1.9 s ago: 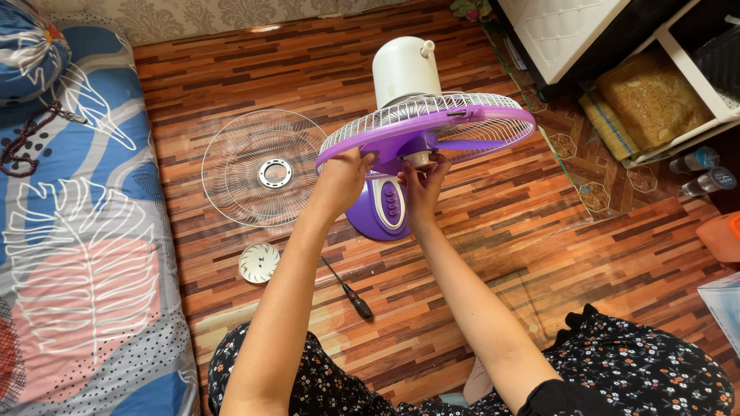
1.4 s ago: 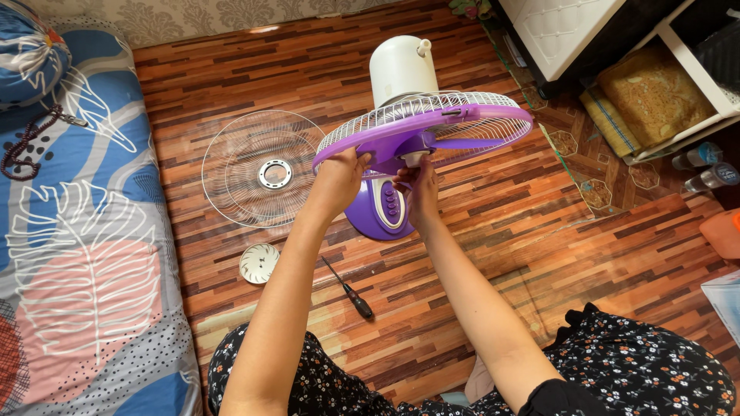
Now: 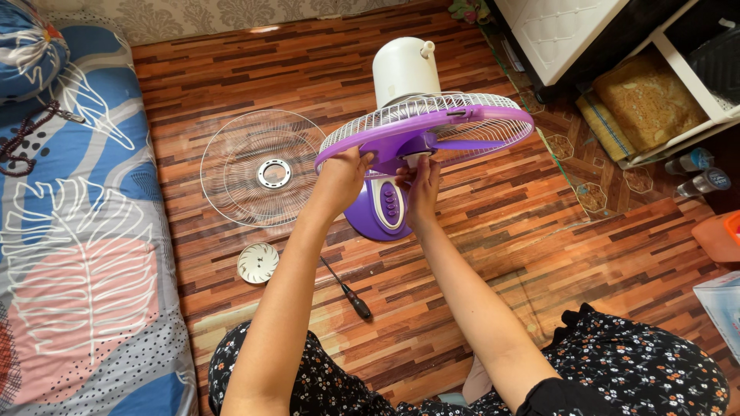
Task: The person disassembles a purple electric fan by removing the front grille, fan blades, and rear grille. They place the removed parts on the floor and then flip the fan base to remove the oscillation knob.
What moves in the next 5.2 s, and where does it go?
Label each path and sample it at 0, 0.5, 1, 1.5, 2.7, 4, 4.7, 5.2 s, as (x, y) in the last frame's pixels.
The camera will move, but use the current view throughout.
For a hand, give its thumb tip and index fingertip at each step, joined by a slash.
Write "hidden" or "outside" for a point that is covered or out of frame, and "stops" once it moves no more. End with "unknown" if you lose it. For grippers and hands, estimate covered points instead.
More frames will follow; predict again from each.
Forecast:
right hand: (426, 158)/(417, 162) (408, 165)/(424, 153) (407, 162)/(427, 158) (432, 158)/(410, 167) (409, 159)/(430, 153) (401, 166)/(425, 154) (425, 159)/(417, 165) (439, 164)/(414, 171)

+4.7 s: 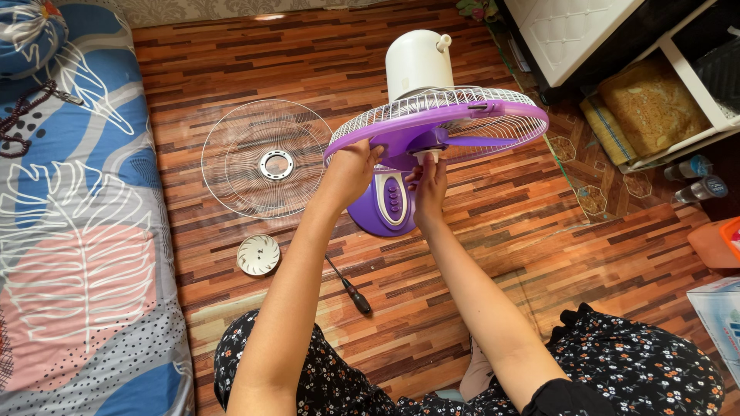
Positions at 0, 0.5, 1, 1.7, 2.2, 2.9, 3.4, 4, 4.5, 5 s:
purple electric fan: (414, 129) (413, 130) (414, 128) (412, 129) (422, 123) (421, 133) (423, 121) (426, 102) (454, 97) (432, 95)
white blade cap nut: (427, 156) (427, 158) (428, 156) (426, 156) (450, 123) (450, 123) (450, 123) (450, 123) (450, 123) (434, 108)
purple three-blade fan propeller: (423, 139) (422, 139) (424, 138) (423, 139) (454, 123) stops
left hand: (381, 148)/(376, 149) (381, 148)/(375, 148) (381, 148)/(377, 148) (379, 148)/(375, 145) (374, 149)/(364, 147) (490, 125)/(479, 77) (484, 34)/(469, 18) outside (432, 32)/outside (377, 106)/(365, 71)
right hand: (431, 155)/(423, 160) (444, 161)/(419, 166) (410, 161)/(437, 153) (438, 155)/(433, 159) (409, 202)/(414, 193) (399, 243)/(386, 213) (397, 247)/(385, 212) (392, 244)/(386, 209) (395, 190)/(405, 186) (436, 130)/(440, 99)

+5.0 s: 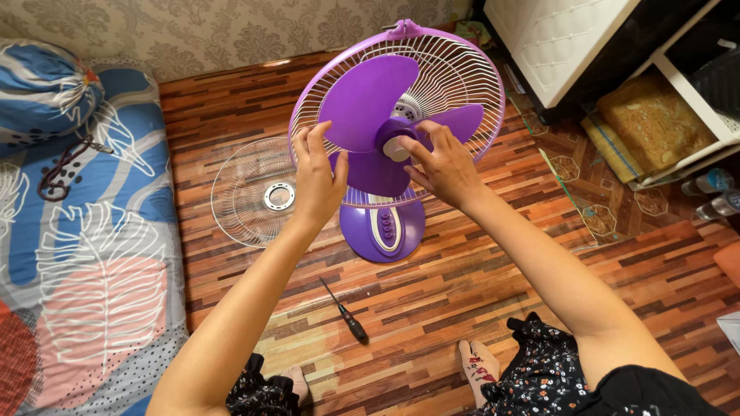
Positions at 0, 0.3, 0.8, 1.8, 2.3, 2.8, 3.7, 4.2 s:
left hand: (342, 151)/(326, 122) (345, 147)/(350, 124) (340, 146)/(350, 130) (336, 149)/(347, 135) stops
right hand: (406, 167)/(402, 140) (407, 165)/(396, 155) (408, 162)/(419, 148) (404, 159)/(421, 147) (410, 143)/(418, 155) (411, 162)/(394, 150) (401, 149)/(424, 147) (419, 144)/(417, 155)

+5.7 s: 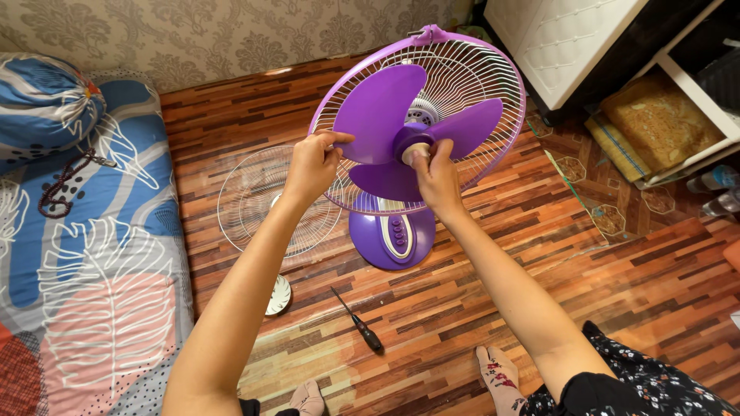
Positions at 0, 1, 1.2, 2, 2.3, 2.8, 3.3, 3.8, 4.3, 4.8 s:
purple electric fan: (414, 141) (413, 144) (414, 142) (421, 152) (419, 155) (409, 163) (402, 165) (416, 130) (419, 132) (421, 134)
white blade cap nut: (416, 155) (416, 159) (417, 160) (377, 247) (360, 266) (326, 278) (323, 275) stops
purple three-blade fan propeller: (414, 144) (412, 147) (413, 147) (417, 144) (416, 147) (405, 143) (397, 143) (405, 131) (421, 139) (420, 141)
left hand: (339, 149)/(350, 137) (339, 151)/(350, 139) (338, 151)/(349, 139) (340, 168)/(351, 147) (340, 166)/(353, 150) (345, 158)/(356, 143) (341, 153)/(353, 140) (335, 153)/(347, 142) (355, 81)/(331, 49) (345, 85)/(350, 74)
right hand: (415, 151)/(433, 147) (416, 150)/(424, 159) (422, 151)/(418, 159) (374, 252)/(381, 240) (364, 275)/(363, 260) (333, 286)/(326, 273) (315, 284)/(312, 271) (395, 240)/(395, 232) (408, 167)/(437, 123) (413, 158)/(432, 117)

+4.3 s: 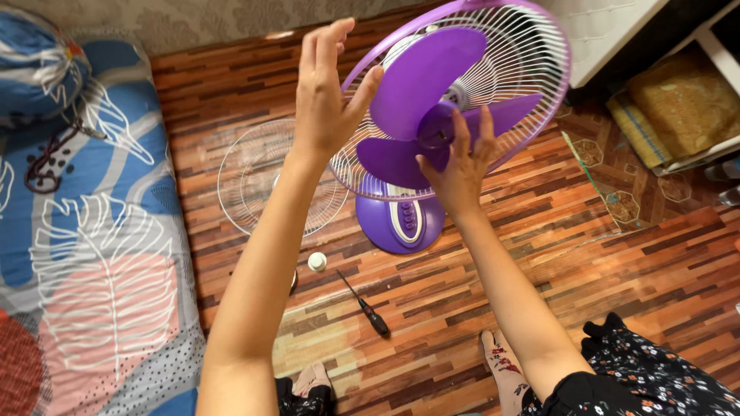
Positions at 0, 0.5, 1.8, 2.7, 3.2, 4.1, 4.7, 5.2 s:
left hand: (376, 63)/(352, 22) (359, 64)/(365, 51) stops
right hand: (421, 158)/(459, 112) (427, 148)/(450, 104) (438, 144)/(444, 103) (441, 146)/(444, 102) (439, 147)/(440, 103) (432, 153)/(447, 107) (438, 151)/(440, 108) (439, 130)/(442, 105)

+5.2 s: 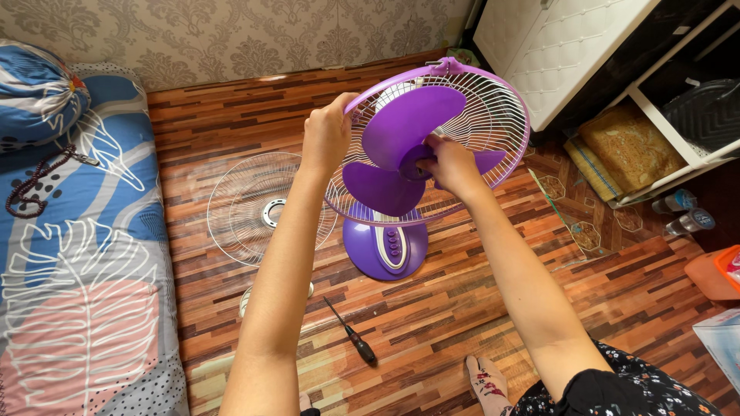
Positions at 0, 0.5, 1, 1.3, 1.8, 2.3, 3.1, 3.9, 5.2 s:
purple three-blade fan propeller: (417, 163) (422, 168) (421, 165) (418, 165) (419, 168) (421, 169) (422, 174) (422, 178) (427, 178)
right hand: (421, 165)/(423, 143) (419, 180)/(433, 155) (430, 171)/(420, 148) (429, 166)/(427, 146) (425, 177)/(427, 149) (423, 180)/(432, 147) (423, 181)/(434, 153) (425, 184)/(435, 157) (426, 187)/(438, 164)

